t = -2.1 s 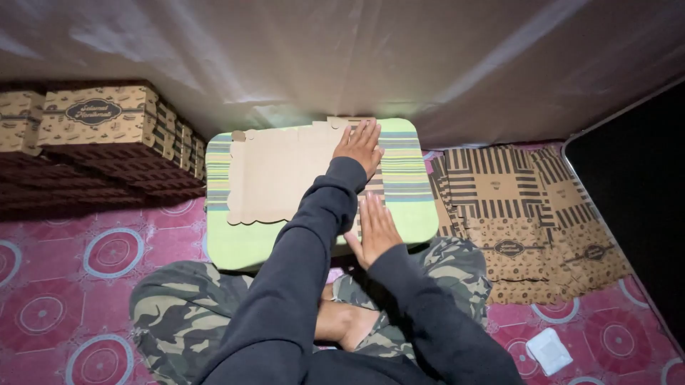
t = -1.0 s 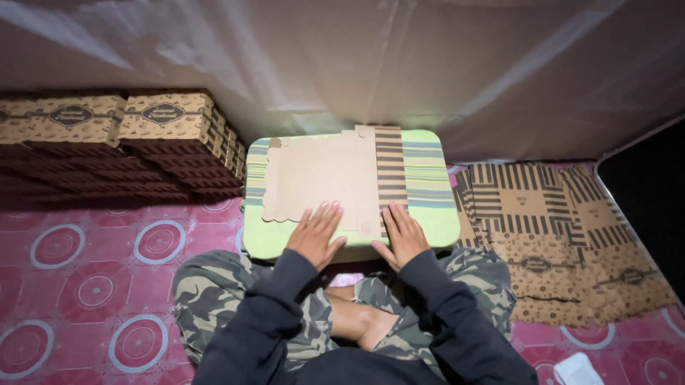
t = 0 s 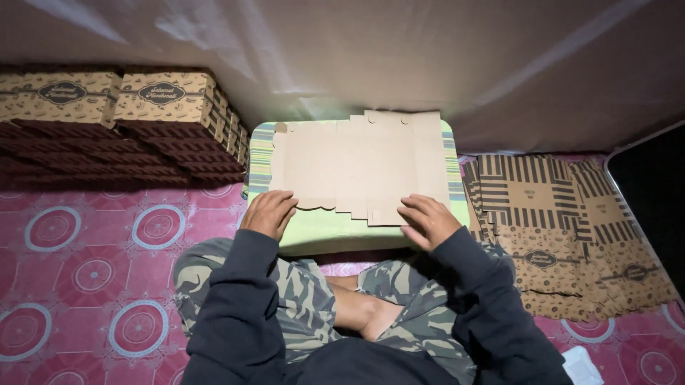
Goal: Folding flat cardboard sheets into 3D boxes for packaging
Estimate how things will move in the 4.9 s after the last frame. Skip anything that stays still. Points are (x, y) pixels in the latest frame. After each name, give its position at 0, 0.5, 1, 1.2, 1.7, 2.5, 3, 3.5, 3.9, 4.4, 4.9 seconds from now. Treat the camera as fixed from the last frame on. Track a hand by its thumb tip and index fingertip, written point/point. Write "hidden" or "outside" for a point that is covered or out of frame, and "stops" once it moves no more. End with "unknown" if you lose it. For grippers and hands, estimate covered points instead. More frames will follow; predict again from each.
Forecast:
brown cardboard box blank: (359, 169) (359, 162) (359, 159) (359, 159) (359, 157) stops
left hand: (295, 210)/(295, 202) (296, 188)/(294, 185) (331, 198)/(332, 191) (325, 204)/(332, 191) (325, 207)/(327, 192) (346, 195)/(329, 194) (286, 212)/(295, 188) (278, 194)/(278, 179) (283, 201)/(281, 197) (311, 200)/(291, 189) (325, 207)/(294, 183)
right hand: (402, 229)/(398, 209) (402, 188)/(395, 173) (369, 195)/(388, 190) (376, 196)/(389, 188) (413, 194)/(418, 180) (352, 194)/(364, 169) (365, 193)/(364, 180) (364, 192)/(364, 181) (364, 193)/(364, 181) (364, 191)/(366, 181) (432, 169)/(459, 155)

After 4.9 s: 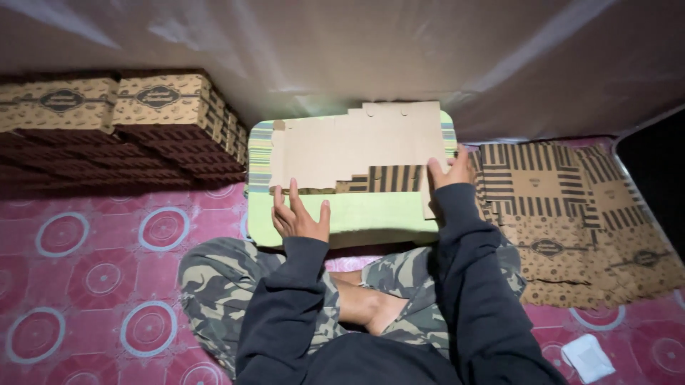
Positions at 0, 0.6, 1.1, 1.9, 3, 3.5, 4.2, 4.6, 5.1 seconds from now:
brown cardboard box blank: (361, 150) (380, 171) (346, 182) (389, 205) (394, 189) (392, 186) stops
left hand: (325, 205)/(292, 182) (364, 237)/(345, 206) (336, 259)/(340, 258) (309, 244)/(314, 237) (332, 249)/(338, 224) (328, 244)/(328, 218) (338, 248)/(342, 221) (377, 234)/(366, 214) (395, 211)/(373, 211)
right hand: (432, 161)/(459, 145) (444, 210)/(451, 201) (410, 238)/(411, 233) (421, 214)/(426, 207) (370, 239)/(367, 226) (360, 215)/(369, 193) (383, 220)/(392, 196) (414, 230)/(407, 206) (404, 220)/(409, 188)

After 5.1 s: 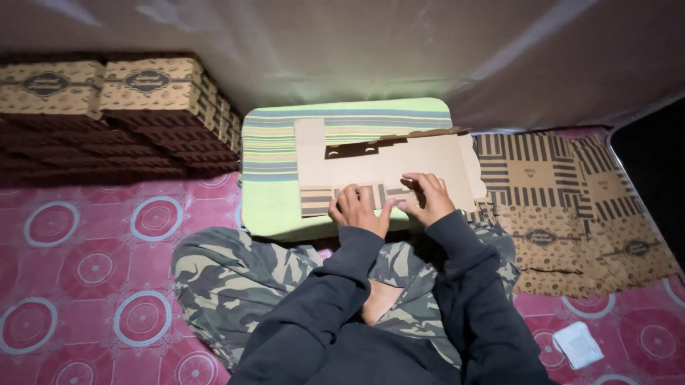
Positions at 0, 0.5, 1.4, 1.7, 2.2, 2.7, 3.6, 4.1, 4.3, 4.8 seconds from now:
brown cardboard box blank: (385, 171) (387, 172) (386, 167) (385, 167) (386, 169) (385, 167) (367, 170) stops
left hand: (390, 200)/(367, 199) (391, 200)/(364, 198) (407, 220)/(420, 200) (415, 220)/(419, 197) (412, 222)/(419, 199) (412, 224)/(418, 197) (415, 218)/(414, 210) stops
right hand: (400, 209)/(405, 177) (419, 224)/(420, 183) (429, 201)/(425, 197) (433, 211)/(427, 200) (450, 211)/(450, 194) (488, 186)/(487, 185) (454, 166)/(457, 159) (440, 128)/(448, 129) (446, 126)/(452, 131) (432, 142)/(435, 133)

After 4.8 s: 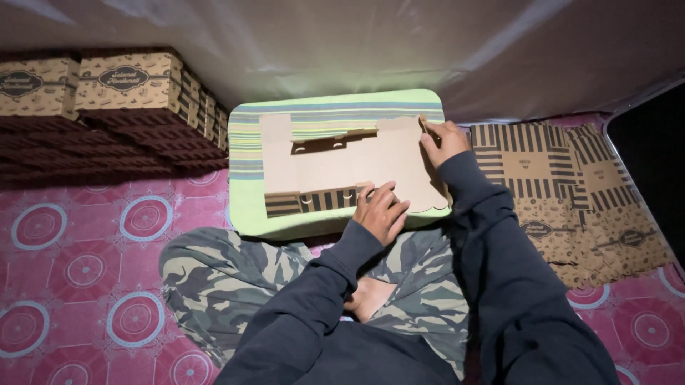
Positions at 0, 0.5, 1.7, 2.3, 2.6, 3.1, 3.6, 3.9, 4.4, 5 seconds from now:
left hand: (405, 214)/(406, 207) (408, 214)/(410, 200) (403, 218)/(412, 199) (402, 218)/(413, 197) (402, 217)/(413, 196) (401, 218)/(412, 198) (401, 217)/(412, 199) (401, 218)/(412, 198) (361, 209)/(366, 182) (288, 232)/(295, 227)
right hand: (423, 135)/(426, 126) (433, 203)/(440, 179) (429, 148)/(431, 130) (408, 170)/(418, 140) (424, 215)/(432, 182) (416, 172)/(419, 146) (410, 152)/(417, 124) (422, 199)/(428, 166) (440, 206)/(456, 178) (398, 207)/(400, 199)

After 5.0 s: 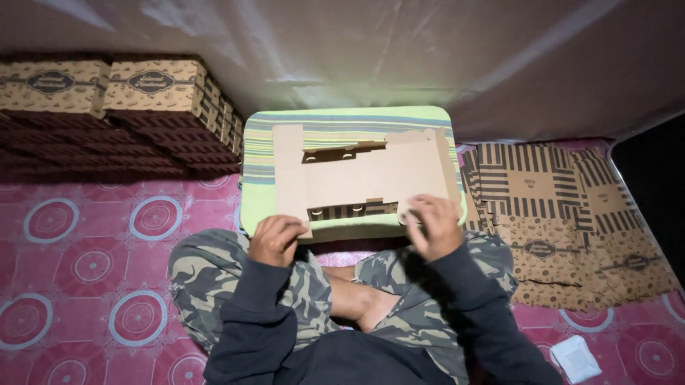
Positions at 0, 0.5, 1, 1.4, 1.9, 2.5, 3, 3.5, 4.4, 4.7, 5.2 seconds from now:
brown cardboard box blank: (364, 176) (365, 177) (354, 192) (368, 192) (335, 187) (336, 187) (334, 177) (335, 173) (337, 169) stops
left hand: (298, 237)/(305, 233) (290, 235)/(296, 230) (387, 291)/(384, 283) (286, 241)/(275, 231) (298, 262)/(296, 258) (315, 279)/(322, 257) (312, 245)/(306, 230) (311, 226)/(301, 223) (307, 227)/(307, 228) stops
right hand: (408, 218)/(410, 210) (355, 218)/(349, 206) (400, 219)/(402, 218) (419, 211)/(412, 213) (386, 197)/(382, 196) (390, 278)/(391, 263) (392, 223)/(395, 218) (349, 238)/(353, 237) (314, 238)/(311, 225) stops

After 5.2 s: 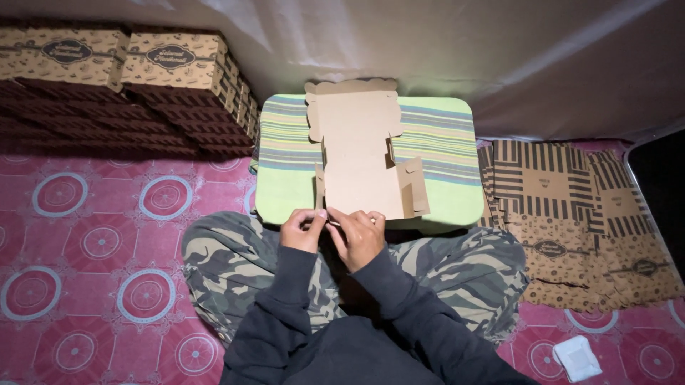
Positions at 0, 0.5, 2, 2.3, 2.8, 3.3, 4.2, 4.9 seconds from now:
left hand: (322, 213)/(321, 214) (321, 215)/(316, 216) (396, 213)/(386, 205) (400, 211)/(396, 206) (394, 207)/(393, 200) (398, 212)/(398, 199) (398, 212)/(398, 199) (393, 216)/(395, 199)
right hand: (329, 226)/(329, 211) (325, 212)/(331, 215) (426, 198)/(436, 191) (412, 207)/(417, 188) (404, 211)/(408, 192) (398, 204)/(409, 192) (400, 204)/(409, 193) (402, 206)/(406, 198)

